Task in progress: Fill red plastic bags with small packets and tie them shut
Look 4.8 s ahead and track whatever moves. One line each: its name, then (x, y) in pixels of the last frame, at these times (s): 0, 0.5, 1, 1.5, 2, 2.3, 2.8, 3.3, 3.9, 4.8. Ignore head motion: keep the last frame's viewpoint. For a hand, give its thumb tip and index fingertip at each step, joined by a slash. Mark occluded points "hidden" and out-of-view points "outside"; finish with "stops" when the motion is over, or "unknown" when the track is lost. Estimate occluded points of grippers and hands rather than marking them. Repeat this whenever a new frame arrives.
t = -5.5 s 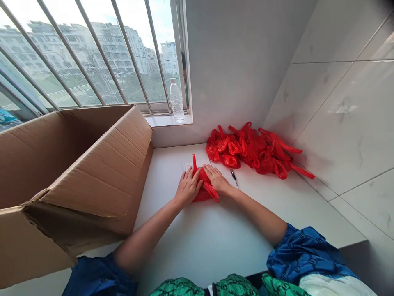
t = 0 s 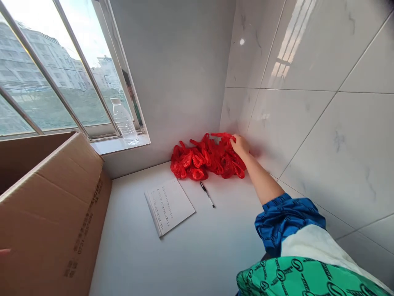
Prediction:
red plastic bag: (227, 146) (175, 183) (177, 211) (176, 209) (179, 207) (175, 206) (173, 216) (188, 214) (178, 214) (178, 210)
right hand: (231, 138)/(231, 139) (184, 174)/(180, 171) (183, 205)/(182, 203) (186, 199)/(186, 201) (189, 201)/(188, 197) (195, 187)/(194, 190) (189, 206)/(185, 205) (193, 228)/(186, 201) (196, 216)/(192, 198) (185, 201)/(185, 201)

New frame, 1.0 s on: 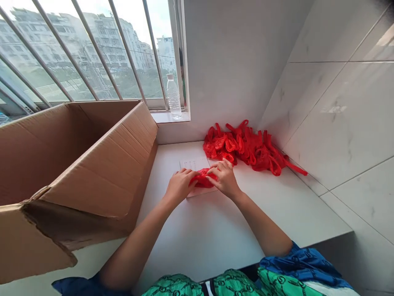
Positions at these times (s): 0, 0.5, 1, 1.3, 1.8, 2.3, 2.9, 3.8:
red plastic bag: (202, 178) (201, 177) (204, 176) (201, 174) (200, 178) (211, 183) (202, 182) (203, 179)
left hand: (198, 179)/(200, 176) (192, 173)/(193, 175) (200, 179)/(201, 175) (184, 164)/(185, 167) (190, 172)/(193, 178) (199, 187)/(203, 182) (195, 194)/(187, 177) (202, 177)/(202, 168)
right hand: (208, 175)/(207, 174) (211, 172)/(211, 174) (214, 174)/(213, 171) (222, 164)/(220, 166) (215, 175)/(211, 174) (213, 197)/(210, 174) (216, 189)/(216, 173) (210, 174)/(209, 174)

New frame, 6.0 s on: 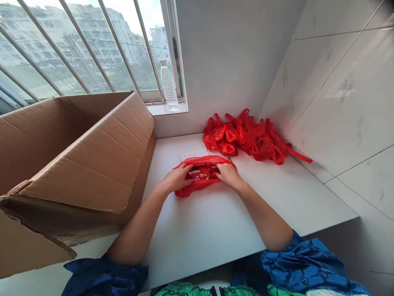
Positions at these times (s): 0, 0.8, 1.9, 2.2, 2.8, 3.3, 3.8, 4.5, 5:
red plastic bag: (201, 176) (204, 173) (201, 171) (204, 170) (203, 171) (203, 170) (202, 173) (201, 173) (200, 167)
small dark red packet: hidden hidden (208, 165) (202, 167) (201, 166) (199, 167) (201, 167) hidden hidden
left hand: (193, 180)/(196, 168) (195, 170)/(191, 177) (189, 166)/(191, 166) (200, 174)/(198, 171) (194, 169)/(195, 159) (190, 168)/(192, 160) (192, 170)/(195, 168) (182, 184)/(184, 176) (186, 182)/(186, 179)
right hand: (216, 172)/(215, 169) (215, 168)/(216, 166) (212, 163)/(211, 158) (206, 167)/(209, 156) (205, 165)/(206, 170) (204, 168)/(205, 174) (209, 171)/(208, 170) (227, 170)/(228, 170) (225, 147)/(227, 147)

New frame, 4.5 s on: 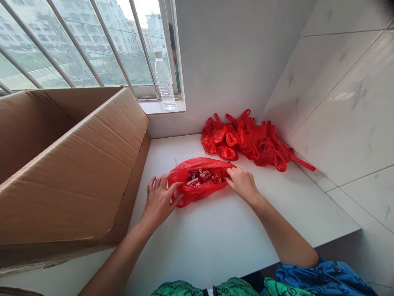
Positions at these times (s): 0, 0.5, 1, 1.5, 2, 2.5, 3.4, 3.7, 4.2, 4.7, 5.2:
red plastic bag: (200, 180) (201, 177) (195, 164) (200, 173) (205, 173) (206, 175) (201, 174) (199, 171) (189, 167) (197, 171) (198, 170)
left hand: (180, 193)/(182, 184) (184, 195)/(184, 191) (152, 120)/(150, 113) (195, 152)/(195, 137) (208, 159)/(205, 139) (199, 149)/(205, 144) (194, 146)/(200, 142) (181, 141)/(180, 134) (160, 149)/(156, 145) (182, 164)/(183, 161) (192, 166)/(192, 164)
right hand: (228, 177)/(229, 177) (229, 156)/(231, 156) (240, 117)/(238, 113) (189, 151)/(190, 147) (208, 134)/(199, 142) (202, 153)/(199, 150) (204, 154)/(200, 155) (206, 152)/(217, 159) (221, 173)/(231, 181) (223, 179)/(214, 160) (206, 170)/(205, 154)

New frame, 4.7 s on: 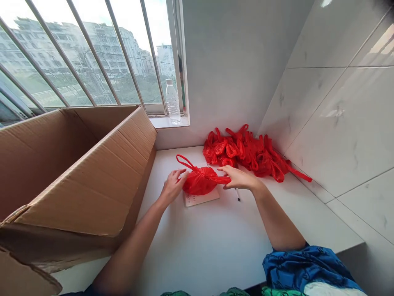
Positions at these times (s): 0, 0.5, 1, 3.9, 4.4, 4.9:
red plastic bag: (200, 181) (201, 180) (199, 184) (49, 234) hidden hidden
left hand: (187, 172)/(187, 170) (196, 175)/(195, 173) (197, 179)/(198, 173) unknown
right hand: (224, 188)/(216, 170) (209, 178)/(208, 164) (196, 185)/(197, 172) (213, 203)/(215, 207) (253, 175)/(251, 179) (279, 156)/(281, 155)

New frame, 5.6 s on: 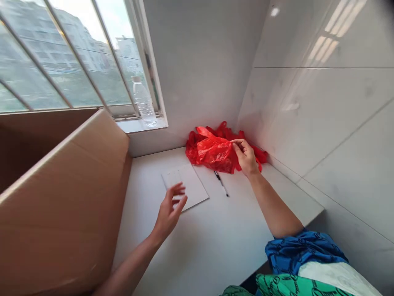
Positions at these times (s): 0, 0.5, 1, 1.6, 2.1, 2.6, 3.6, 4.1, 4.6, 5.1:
red plastic bag: (217, 153) (185, 184) (188, 185) (187, 185) (180, 188) (187, 184) (186, 196) (185, 196) stops
left hand: (185, 197)/(182, 187) (173, 187)/(169, 177) (182, 189)/(183, 179) (175, 187)/(177, 178) (171, 187)/(169, 188) (178, 192)/(180, 189) (174, 190)/(166, 188) (180, 192)/(175, 186) (173, 190)/(175, 187) (170, 187)/(175, 186)
right hand: (234, 145)/(231, 144) (200, 175)/(196, 173) (198, 182)/(192, 180) (200, 181)/(192, 177) (189, 188)/(189, 184) (194, 179)/(193, 173) (192, 185)/(189, 181) (189, 185)/(188, 184) stops

